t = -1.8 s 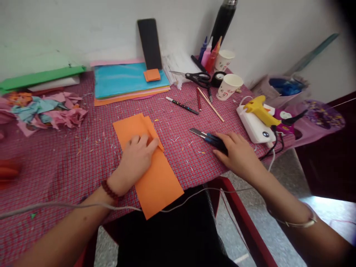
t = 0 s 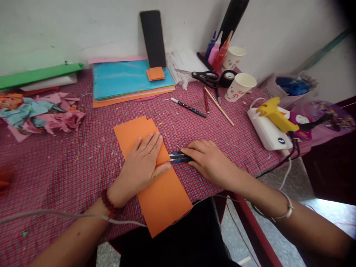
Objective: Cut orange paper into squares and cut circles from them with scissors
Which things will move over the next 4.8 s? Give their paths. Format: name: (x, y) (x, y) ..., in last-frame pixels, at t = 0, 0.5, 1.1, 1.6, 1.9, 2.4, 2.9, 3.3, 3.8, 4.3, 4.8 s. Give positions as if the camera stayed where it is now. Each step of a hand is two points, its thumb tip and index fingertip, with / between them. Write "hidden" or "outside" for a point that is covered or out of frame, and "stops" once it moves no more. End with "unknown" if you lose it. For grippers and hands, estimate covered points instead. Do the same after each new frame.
blue and black utility knife: (184, 157) (185, 158) (184, 161) (181, 168) (177, 167) (171, 170) (163, 176) (205, 150) (212, 153) stops
orange paper piece: (154, 142) (147, 149) (147, 151) (147, 150) (147, 149) (148, 149) (148, 149) (147, 146) (148, 145) (145, 145) (143, 165)
left hand: (170, 165)/(162, 138) (153, 147)/(155, 129) (153, 148)/(155, 128) (153, 148)/(155, 128) (153, 148)/(154, 128) (153, 148)/(155, 128) (153, 147)/(155, 128) (152, 149)/(154, 132) (156, 173)/(150, 154) (145, 167)/(146, 156) (132, 164)/(122, 179)
right hand: (190, 160)/(180, 151) (192, 161)/(182, 154) (188, 163)/(179, 156) (184, 172)/(176, 162) (179, 171)/(171, 161) (175, 175)/(168, 164) (171, 180)/(162, 170) (210, 157)/(205, 145) (171, 161)/(157, 154) (159, 148)/(156, 152) (158, 161)/(160, 164)

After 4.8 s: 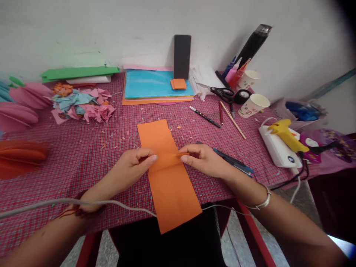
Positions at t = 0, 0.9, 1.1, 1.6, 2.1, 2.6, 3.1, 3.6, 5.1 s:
orange paper piece: (166, 159) (165, 159) (168, 156) (163, 182) (169, 176) (162, 169) (163, 170) (163, 169) (169, 164)
orange paper piece: hidden (175, 181) (143, 170) (110, 161) stops
left hand: (157, 157)/(146, 168) (154, 186)/(175, 190) (123, 193)/(140, 197) (156, 207)/(158, 185) (151, 179)/(154, 176) (147, 185)/(152, 179) (161, 199)/(165, 182) (160, 199)/(165, 183) (172, 181)/(168, 171)
right hand: (180, 157)/(179, 161) (181, 152)/(184, 160) (198, 156)/(192, 158) (180, 190)/(177, 194) (185, 186)/(177, 186) (178, 168)/(176, 174) (176, 166)/(174, 173) (176, 165)/(174, 173) (189, 163)/(178, 157)

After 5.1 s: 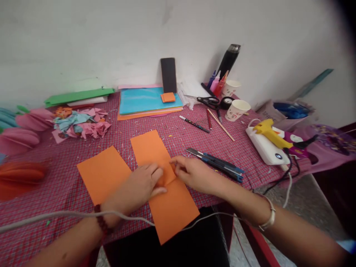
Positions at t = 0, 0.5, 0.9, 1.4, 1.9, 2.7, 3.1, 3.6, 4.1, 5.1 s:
blue and black utility knife: (215, 162) (208, 162) (194, 166) (193, 169) (191, 170) (195, 177) (194, 177) (189, 184) (180, 189) (198, 190)
left hand: (167, 188)/(163, 179) (156, 173)/(158, 175) (157, 172)/(163, 169) (157, 174)/(167, 165) (157, 174)/(166, 162) (158, 173)/(166, 160) (161, 171)/(172, 165) stops
right hand: (181, 169)/(171, 164) (214, 167)/(207, 159) (204, 167)/(197, 161) (200, 170)/(190, 165) (198, 170)/(189, 166) (201, 179)/(190, 173) (199, 179)/(189, 173) (194, 186)/(184, 177) (186, 192)/(178, 184) (208, 193)/(197, 182)

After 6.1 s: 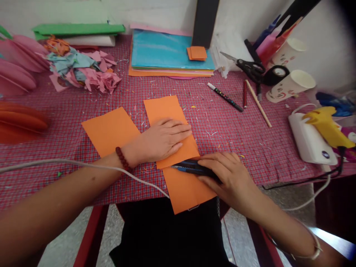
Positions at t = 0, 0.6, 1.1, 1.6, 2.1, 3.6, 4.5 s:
blue and black utility knife: (198, 168) (199, 176) (199, 172) (193, 169) (198, 173) (241, 146) (241, 146)
orange paper piece: (176, 148) (177, 150) (176, 150) (177, 150) (177, 152) (111, 96) (105, 93)
orange paper piece: (111, 133) (111, 133) (111, 133) (111, 133) (111, 133) (111, 133) (132, 116)
left hand: (183, 145)/(192, 134) (183, 145)/(192, 134) (183, 145)/(192, 134) (183, 145)/(192, 134) (183, 145)/(191, 134) (101, 97)/(110, 90) (112, 139)/(121, 117)
right hand: (200, 174)/(198, 165) (210, 181)/(204, 172) (211, 178)/(205, 169) (199, 175)/(196, 166) (207, 178)/(203, 169) (196, 175)/(186, 167) (201, 171)/(195, 150)

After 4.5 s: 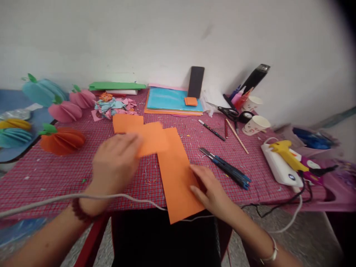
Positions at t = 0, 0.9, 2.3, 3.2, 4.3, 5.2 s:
orange paper piece: (149, 139) (182, 168) (178, 167) stops
left hand: (136, 153)/(143, 139) (170, 167)/(170, 159) (170, 160)/(162, 160) (192, 203)/(188, 169) (179, 185)/(184, 182) (181, 184)/(184, 175)
right hand: (194, 185)/(189, 166) (200, 178)/(199, 161) (193, 168)/(189, 170) stops

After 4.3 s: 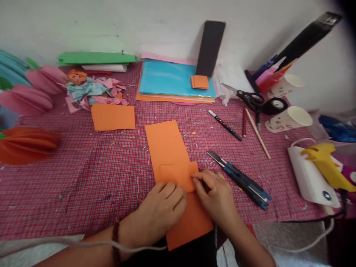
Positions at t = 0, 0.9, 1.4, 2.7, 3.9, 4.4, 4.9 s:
blue and black utility knife: (239, 177) (239, 177) (239, 177) (236, 183) (228, 193) (221, 194) (220, 192)
left hand: (178, 205)/(183, 197) (179, 204)/(184, 189) (179, 204)/(185, 189) (187, 181)/(181, 176) (183, 176)/(193, 167) (184, 176)/(193, 168) (185, 166)/(196, 158)
right hand: (195, 178)/(191, 181) (195, 179)/(190, 181) (193, 179)/(189, 181) (247, 194)/(241, 179) (239, 198)/(226, 184) (233, 200)/(219, 186) (229, 198)/(217, 185)

